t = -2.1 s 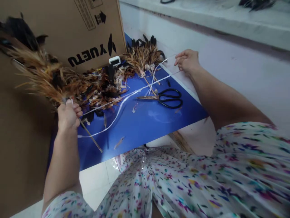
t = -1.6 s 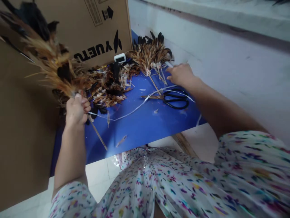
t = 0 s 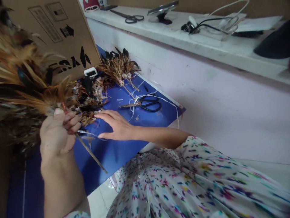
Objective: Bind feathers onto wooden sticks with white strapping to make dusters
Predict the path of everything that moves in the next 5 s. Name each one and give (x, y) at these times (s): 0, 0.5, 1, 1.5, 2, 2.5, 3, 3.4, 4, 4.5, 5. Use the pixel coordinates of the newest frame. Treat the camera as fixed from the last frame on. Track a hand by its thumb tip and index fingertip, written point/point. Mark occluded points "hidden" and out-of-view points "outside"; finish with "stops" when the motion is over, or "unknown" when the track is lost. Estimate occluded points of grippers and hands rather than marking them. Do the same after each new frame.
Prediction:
brown and black feather duster on a wooden stick: (27, 79) (67, 85) (78, 86) (95, 88) (99, 88) (101, 88) (100, 90) (102, 89) (106, 89) (105, 88) (104, 84)
long white strapping strip: (143, 97) (136, 99) (125, 107) (139, 97) (138, 98) (138, 98) (139, 98) (140, 98) (139, 98) (141, 97) (144, 97)
left hand: (64, 109)/(65, 117) (90, 106)/(89, 113) (96, 108)/(95, 114) (106, 110)/(104, 119) (108, 112)/(105, 119) (110, 113)/(106, 120) (112, 113)/(107, 118) (113, 114)/(109, 119) (114, 115)/(112, 118) (115, 114)/(110, 120) (115, 112)/(110, 119)
right hand: (98, 138)/(95, 120) (105, 124)/(105, 126) (116, 110)/(116, 113) (105, 110)/(105, 111) (107, 108)/(107, 109) (106, 108)/(107, 109) (112, 107)/(114, 109) (110, 107)/(117, 107) (111, 108)/(117, 108) (114, 108)/(119, 109) (117, 108)/(122, 109)

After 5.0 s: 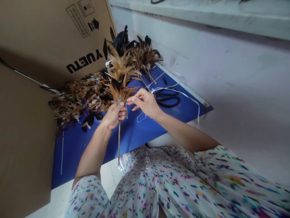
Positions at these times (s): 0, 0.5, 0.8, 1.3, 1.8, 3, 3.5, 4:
brown and black feather duster on a wooden stick: (120, 74) (124, 75) (124, 75) (128, 59) (138, 65) (149, 99) (125, 58) (63, 25)
long white strapping strip: (159, 88) (159, 88) (159, 89) (161, 89) (125, 100) (194, 80) (157, 92) (135, 130)
left hand: (127, 102)/(123, 108) (131, 104)/(127, 109) (132, 104)/(125, 108) (113, 102)/(113, 100) (106, 98)/(106, 98) (104, 104)/(105, 106) (94, 98)/(96, 96) (68, 84)/(67, 83)
right hand: (129, 98)/(135, 99) (130, 99)/(136, 101) (131, 99)/(138, 101) (140, 103)/(138, 106) (140, 94)/(140, 98) unknown

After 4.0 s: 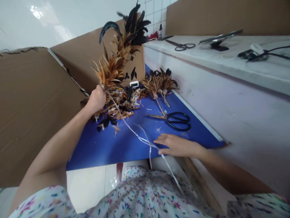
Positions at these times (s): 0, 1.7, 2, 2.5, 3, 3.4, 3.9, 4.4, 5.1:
brown and black feather duster on a wooden stick: (116, 59) hidden (134, 80) (140, 83) (141, 82) (138, 81) (141, 80) (141, 80) (143, 78)
long white strapping strip: (143, 140) (151, 144) stops
right hand: (160, 151)/(155, 144) (124, 107)/(121, 108) (127, 106)/(123, 107) (128, 106)/(126, 108) (130, 104)/(127, 106) (130, 106)/(127, 107) (131, 105)/(127, 106) (131, 105)/(128, 106) (131, 104)/(130, 107)

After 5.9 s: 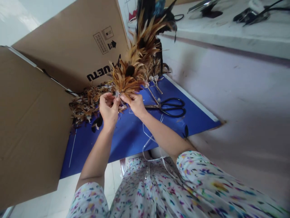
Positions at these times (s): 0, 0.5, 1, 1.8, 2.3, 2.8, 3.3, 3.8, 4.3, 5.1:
brown and black feather duster on a wooden stick: (131, 65) (129, 69) (128, 71) (130, 77) (126, 80) (126, 94) (127, 104) stops
long white strapping strip: (149, 137) (150, 137) (150, 136) (150, 137) (150, 137) (163, 137) (167, 138) stops
left hand: (120, 98)/(113, 95) (120, 100)/(119, 108) (120, 102)/(122, 104) (119, 103)/(121, 101) (120, 105)/(122, 107) (132, 116)/(126, 112) (134, 121)/(132, 118) (134, 120)/(134, 119) (133, 119)/(134, 120) (132, 117)/(132, 118)
right hand: (120, 97)/(119, 97) (120, 97)/(125, 104) (122, 99)/(124, 104) (122, 100)/(126, 106) (122, 103)/(125, 106) (130, 113)/(134, 116) (134, 117)/(136, 120) (136, 117)/(139, 119) (136, 120)/(138, 120) (135, 119)/(136, 119)

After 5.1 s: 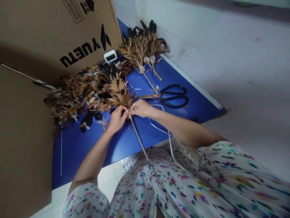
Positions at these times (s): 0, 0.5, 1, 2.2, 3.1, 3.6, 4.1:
long white strapping strip: (169, 133) (169, 133) (169, 132) (175, 107) (171, 112) (169, 108) (172, 107)
right hand: (130, 113)/(131, 113) (130, 113)/(130, 114) (131, 113)/(132, 115) (130, 104)/(130, 106) (129, 110)/(128, 113) (128, 108)/(124, 110) (130, 108)/(125, 109)

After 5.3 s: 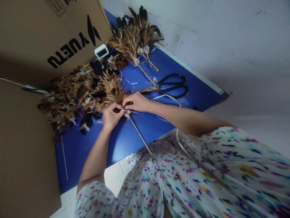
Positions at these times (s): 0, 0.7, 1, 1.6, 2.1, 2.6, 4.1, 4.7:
left hand: (125, 109)/(123, 109) (123, 113)/(125, 112) (123, 113)/(126, 112) (123, 115)/(127, 114) (125, 115)/(128, 115) (125, 117)/(128, 115) (123, 115)/(126, 112) (122, 115)/(126, 112)

